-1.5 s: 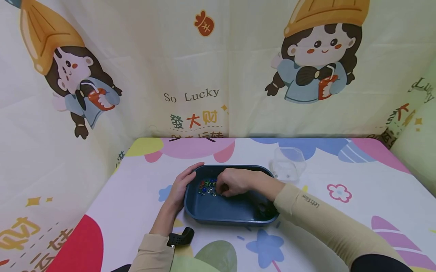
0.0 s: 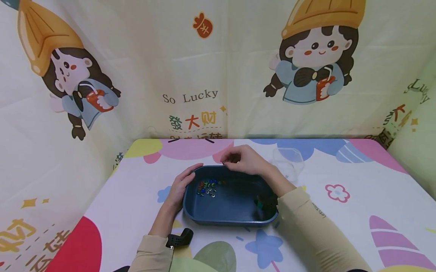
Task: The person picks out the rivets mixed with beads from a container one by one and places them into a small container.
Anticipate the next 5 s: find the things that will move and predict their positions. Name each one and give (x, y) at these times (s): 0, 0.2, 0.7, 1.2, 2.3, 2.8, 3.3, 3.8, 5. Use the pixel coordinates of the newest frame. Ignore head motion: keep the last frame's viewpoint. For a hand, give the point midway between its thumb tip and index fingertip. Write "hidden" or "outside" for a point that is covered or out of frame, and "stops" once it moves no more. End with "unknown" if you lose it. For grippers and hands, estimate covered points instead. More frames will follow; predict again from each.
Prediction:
small silver rivet: (223, 164) (229, 158) (252, 150) (276, 146) hidden hidden hidden hidden hidden
right hand: (223, 165) (228, 159) (252, 150) (277, 146) (285, 150) (282, 147) (267, 142) (248, 142) (214, 167)

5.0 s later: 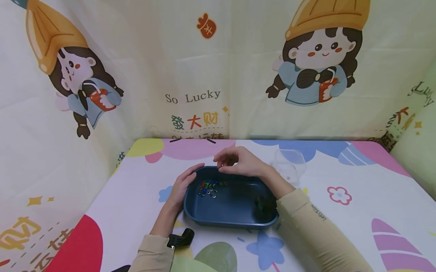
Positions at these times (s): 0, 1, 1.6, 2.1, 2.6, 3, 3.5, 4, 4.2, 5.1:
small silver rivet: (215, 192) (215, 192) (215, 192) (216, 193) (216, 190) (215, 184) (218, 170) (230, 154) (239, 149) (273, 145)
right hand: (216, 167) (213, 189) (216, 196) (217, 198) (215, 193) (215, 185) (217, 171) (229, 156) (238, 150) (273, 144)

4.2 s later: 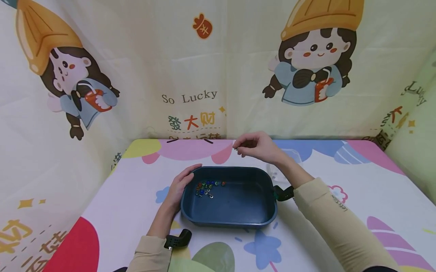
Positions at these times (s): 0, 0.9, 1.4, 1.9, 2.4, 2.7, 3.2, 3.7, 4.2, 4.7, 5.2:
small silver rivet: (236, 149) (270, 145) (280, 148) hidden hidden hidden hidden hidden hidden hidden hidden
right hand: (236, 150) (270, 144) (281, 146) (286, 149) (284, 146) (277, 144) (260, 143) (243, 142) (225, 150) (214, 165) (209, 179)

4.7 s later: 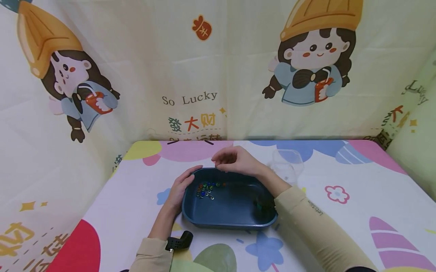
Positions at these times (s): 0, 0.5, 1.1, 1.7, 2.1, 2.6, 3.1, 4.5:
small silver rivet: (212, 198) (212, 198) (212, 198) (212, 199) (214, 199) (213, 195) (209, 189) (248, 143)
right hand: (215, 166) (210, 180) (210, 198) (212, 203) (214, 203) (213, 199) (209, 190) (247, 145)

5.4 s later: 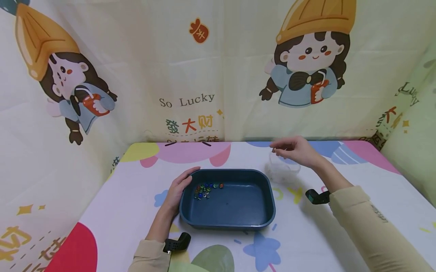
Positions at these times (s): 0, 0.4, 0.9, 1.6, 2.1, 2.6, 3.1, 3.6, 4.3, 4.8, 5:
small silver rivet: (274, 150) (278, 159) hidden hidden hidden hidden hidden hidden hidden hidden hidden
right hand: (274, 150) (280, 152) (278, 150) (252, 147) (230, 149) (216, 157) (209, 168) (204, 185) (205, 200) (207, 203) (208, 204)

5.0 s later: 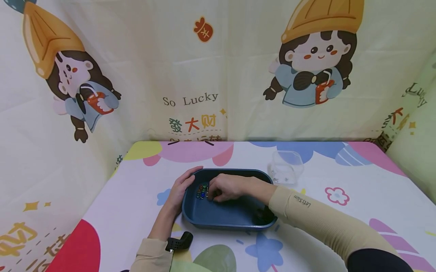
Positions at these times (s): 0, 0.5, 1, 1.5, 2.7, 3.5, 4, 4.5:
small silver rivet: (211, 198) (210, 195) (209, 180) (217, 162) (260, 146) (281, 152) hidden hidden
right hand: (210, 203) (209, 198) (209, 182) (217, 163) (261, 146) (283, 151) (278, 149) (266, 147)

